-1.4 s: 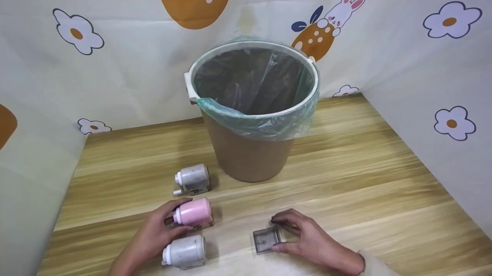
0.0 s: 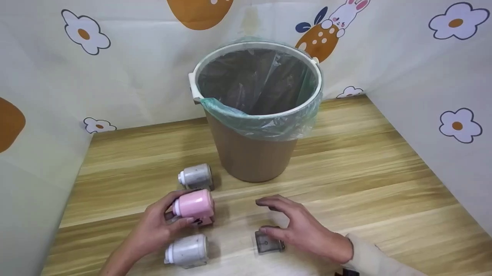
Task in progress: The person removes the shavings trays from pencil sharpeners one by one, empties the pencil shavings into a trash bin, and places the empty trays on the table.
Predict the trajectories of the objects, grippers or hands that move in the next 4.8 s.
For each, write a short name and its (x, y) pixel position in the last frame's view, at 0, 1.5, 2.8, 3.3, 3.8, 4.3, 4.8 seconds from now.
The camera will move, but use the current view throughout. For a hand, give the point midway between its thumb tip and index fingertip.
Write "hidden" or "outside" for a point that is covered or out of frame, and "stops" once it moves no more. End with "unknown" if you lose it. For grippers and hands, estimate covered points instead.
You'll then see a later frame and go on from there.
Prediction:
pink pencil sharpener: (194, 206) (184, 206) (187, 204) (190, 206) (192, 204) (191, 204) (194, 208)
pink-tinted clear shavings tray: hidden (205, 211) (209, 208) (211, 209) (215, 206) stops
left hand: (191, 209) (179, 211) (183, 208) (187, 211) (190, 210) (189, 210) (193, 212)
right hand: (255, 218) (225, 210) (201, 211) (201, 212) (205, 209) (205, 210) (209, 212)

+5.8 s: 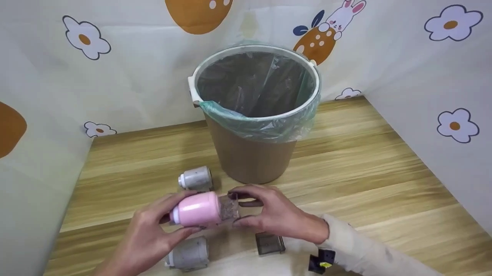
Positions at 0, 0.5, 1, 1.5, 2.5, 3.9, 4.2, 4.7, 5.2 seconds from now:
pink pencil sharpener: (197, 211) (191, 211) (189, 210) (188, 210) (187, 212) (188, 212) (188, 212) (187, 213) (191, 214)
pink-tinted clear shavings tray: (228, 209) (234, 206) (237, 205) (245, 203) (254, 202) (275, 190) (280, 186) (285, 179) (290, 173)
left hand: (196, 214) (191, 215) (190, 215) (190, 215) (187, 215) (187, 216) (186, 216) (185, 216) (190, 217)
right hand: (229, 211) (238, 207) (242, 207) (250, 204) (258, 203) (279, 192) (286, 187) (292, 182) (297, 175)

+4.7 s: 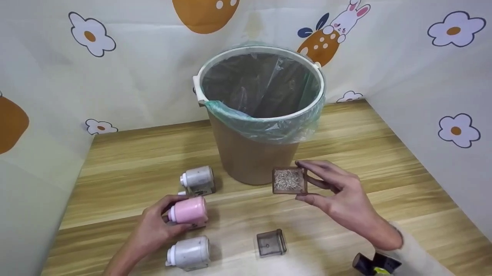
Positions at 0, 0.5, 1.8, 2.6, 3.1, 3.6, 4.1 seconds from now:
pink-tinted clear shavings tray: (289, 180) (294, 174) (316, 124) (310, 100) (303, 95) (291, 83) (281, 82)
left hand: (187, 215) (191, 217) (195, 220) stops
right hand: (295, 183) (301, 176) (324, 127) (317, 101) (307, 94) (296, 82) (282, 79)

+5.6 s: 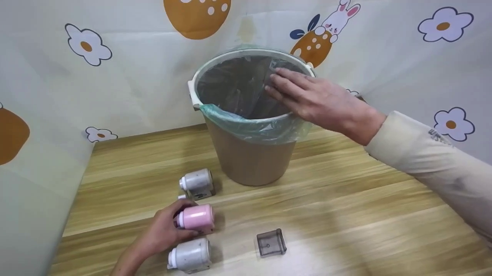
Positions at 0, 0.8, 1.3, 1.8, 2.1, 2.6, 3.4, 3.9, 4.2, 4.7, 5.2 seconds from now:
pink-tinted clear shavings tray: (277, 79) (283, 78) (284, 89) (283, 104) (282, 111) (282, 123) (276, 151) (276, 156) (275, 163) (273, 175) (270, 187)
right hand: (277, 94) (287, 79) (292, 90) (289, 104) (290, 111) (290, 123) (280, 152) (280, 156) (279, 163) (277, 177) (275, 188)

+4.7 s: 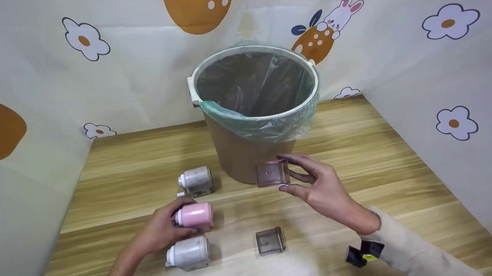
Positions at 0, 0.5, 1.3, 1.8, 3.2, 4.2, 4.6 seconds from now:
pink-tinted clear shavings tray: (272, 173) (270, 185) (267, 194) (266, 200) (264, 211) stops
right hand: (276, 175) (274, 187) (271, 197) (270, 202) (265, 212) (268, 214) (268, 215)

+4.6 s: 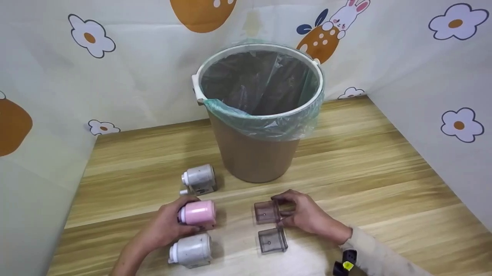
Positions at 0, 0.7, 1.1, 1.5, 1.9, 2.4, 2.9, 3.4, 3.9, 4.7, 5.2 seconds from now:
left hand: (199, 218) (199, 218) (199, 218) (197, 216) (192, 215) (183, 198) (187, 185) (191, 178) stops
right hand: (271, 214) (272, 213) (276, 211) (276, 210) (277, 208) (279, 203) (274, 200) (268, 204) (265, 204) (258, 201) (252, 200)

